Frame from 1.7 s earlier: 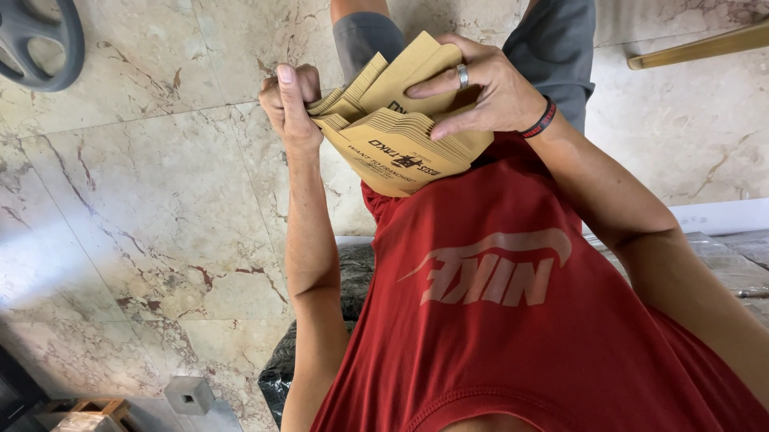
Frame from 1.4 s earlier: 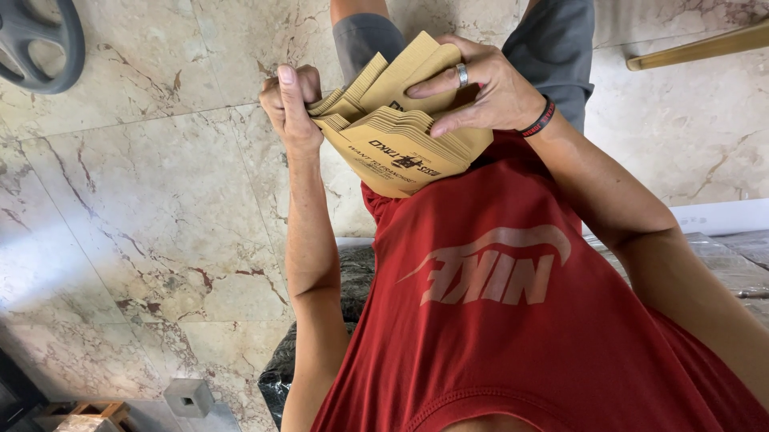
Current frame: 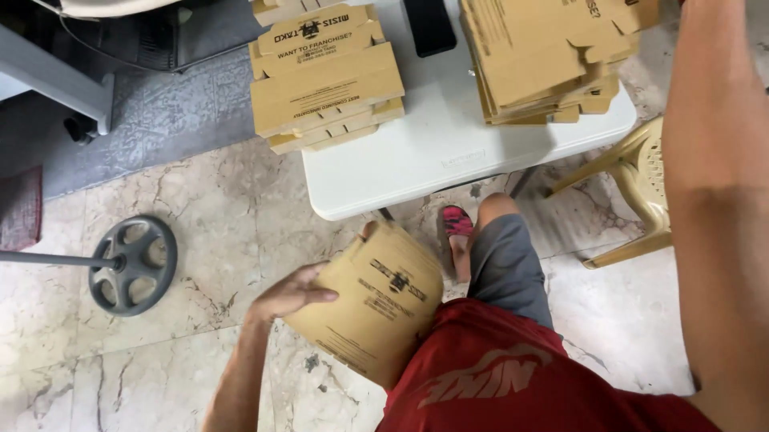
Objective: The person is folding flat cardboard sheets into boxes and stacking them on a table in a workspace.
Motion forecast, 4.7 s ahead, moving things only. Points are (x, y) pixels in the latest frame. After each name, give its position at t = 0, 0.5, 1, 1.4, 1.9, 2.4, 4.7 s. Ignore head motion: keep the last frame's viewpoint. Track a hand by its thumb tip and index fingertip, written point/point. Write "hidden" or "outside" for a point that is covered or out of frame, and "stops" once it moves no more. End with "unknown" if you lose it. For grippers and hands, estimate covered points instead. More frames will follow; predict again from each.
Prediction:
bundle of flat brown printed cardboard box sheets: (370, 302) (347, 137) (377, 153) (392, 189) (304, 64) (328, 90) (325, 79)
black smartphone: (429, 24) (429, 24) (429, 24) (429, 24) (429, 24) (429, 24) (643, 86)
left hand: (338, 300)/(342, 268) (317, 197)/(299, 178) (334, 201)/(301, 178) (329, 218)/(296, 197) (223, 95)/(210, 59) (278, 154)/(250, 116) (460, 184)/(464, 172)

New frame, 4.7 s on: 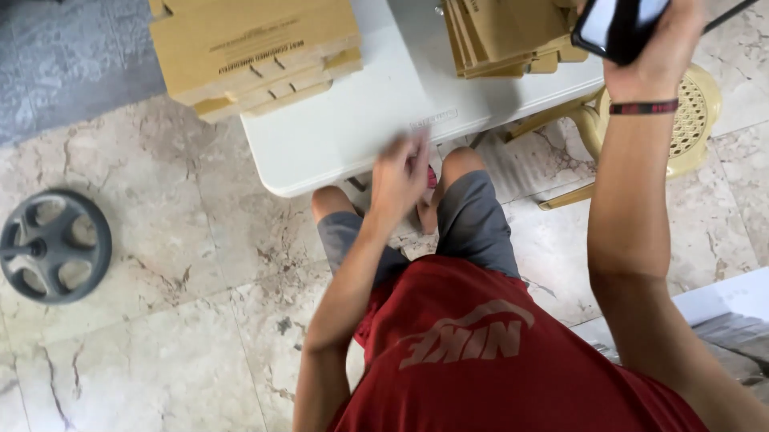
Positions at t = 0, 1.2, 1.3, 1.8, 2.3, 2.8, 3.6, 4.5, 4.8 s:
black smartphone: (620, 24) (691, 53) (693, 56) (685, 70) (634, 104) (609, 120) (631, 117) (566, 123) (503, 149)
left hand: (424, 142)/(427, 128) outside outside (472, 28)/outside (397, 106)/(407, 95) (395, 109)/(405, 99) (397, 109)/(407, 100) (405, 115)/(411, 102) (424, 180)/(431, 143)
right hand: outside (745, 62)/(706, 31) (739, 70)/(702, 38) (714, 120)/(672, 81) (693, 149)/(655, 102) (670, 170)/(629, 125) (680, 165)/(623, 110) (614, 116)/(514, 108) (537, 140)/(470, 132)

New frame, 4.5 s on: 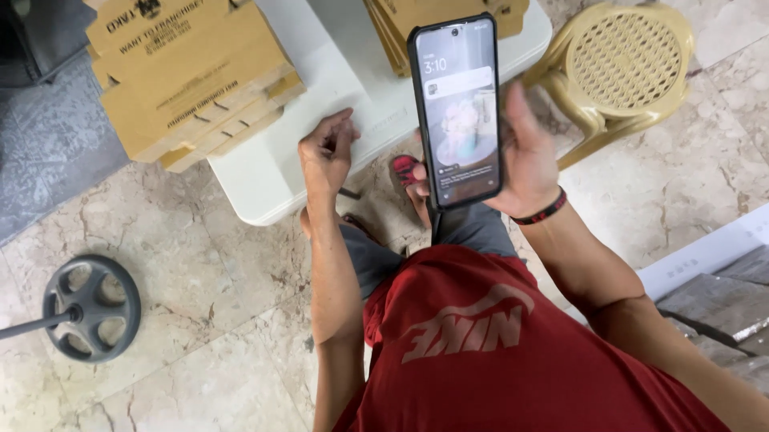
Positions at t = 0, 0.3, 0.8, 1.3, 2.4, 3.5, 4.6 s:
black smartphone: (459, 112) (427, 143) (411, 162) (402, 167) (386, 163) (388, 165) (383, 169)
left hand: (348, 125)/(351, 111) (371, 185)/(378, 147) (395, 196)/(378, 161) (386, 197)/(356, 162) (379, 207)/(329, 149) (382, 196)/(329, 154) (377, 197)/(325, 158)
right hand: (515, 91)/(425, 103) (461, 127)/(403, 131) (456, 138)/(413, 141) (407, 152)/(438, 159) (400, 194)/(391, 128) (405, 186)/(395, 132) (397, 190)/(387, 137)

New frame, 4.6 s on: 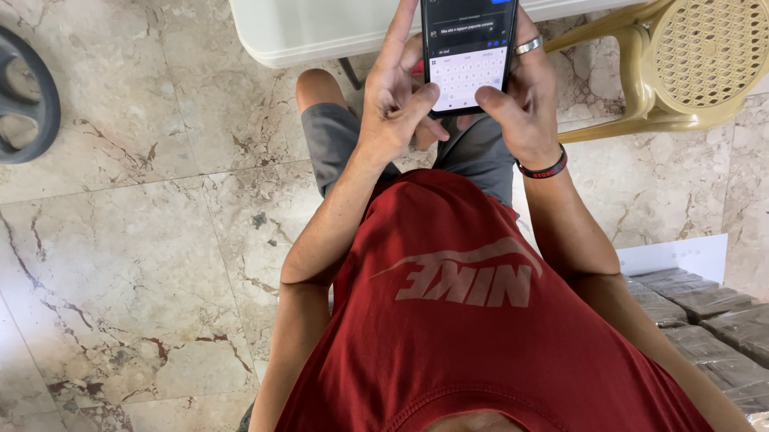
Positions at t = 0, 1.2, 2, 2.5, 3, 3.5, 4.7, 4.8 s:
left hand: (437, 83)/outside (436, 97)/(406, 5) (438, 96)/(404, 5) (436, 97)/(404, 4) (440, 94)/(404, 6) stops
right hand: (476, 83)/(496, 3) (504, 72)/(501, 6) (500, 87)/(501, 7) (499, 88)/(494, 8) (498, 90)/(495, 9) (478, 90)/(501, 9) stops

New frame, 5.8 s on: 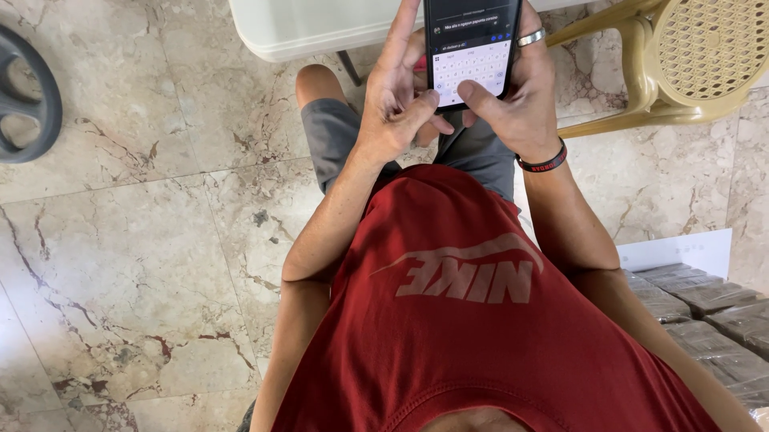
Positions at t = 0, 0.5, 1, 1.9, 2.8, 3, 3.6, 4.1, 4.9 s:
black smartphone: (471, 43) (470, 44) (465, 47) (469, 48) (464, 45) (464, 40) (461, 10) outside outside
left hand: (438, 91)/outside (438, 90)/outside (436, 83)/outside (438, 94)/(403, 1) (434, 88)/outside (433, 90)/outside (406, 72)/outside (325, 28)/outside outside
right hand: (457, 79)/outside (500, 61)/outside (465, 87)/(488, 1) (470, 66)/outside (490, 61)/(486, 1) (517, 45)/(486, 0) (507, 56)/outside (450, 72)/outside (440, 50)/outside

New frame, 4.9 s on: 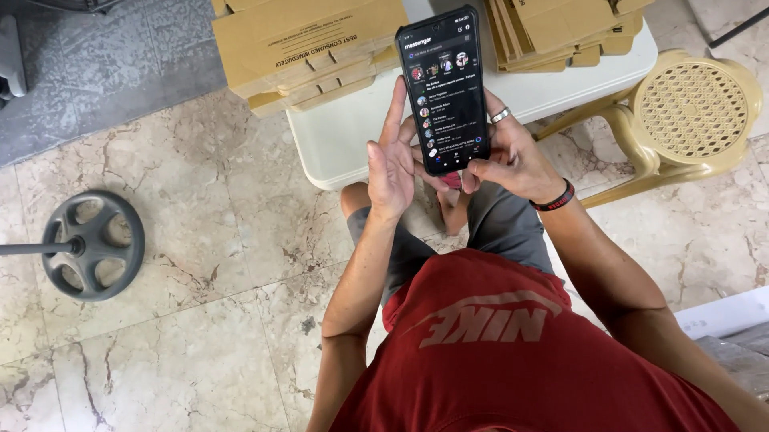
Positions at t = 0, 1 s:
black smartphone: (446, 91) (443, 32)
left hand: (368, 145)/(399, 84) (406, 179)/(407, 155)
right hand: (466, 165)/(468, 83) (424, 78)/(474, 11)

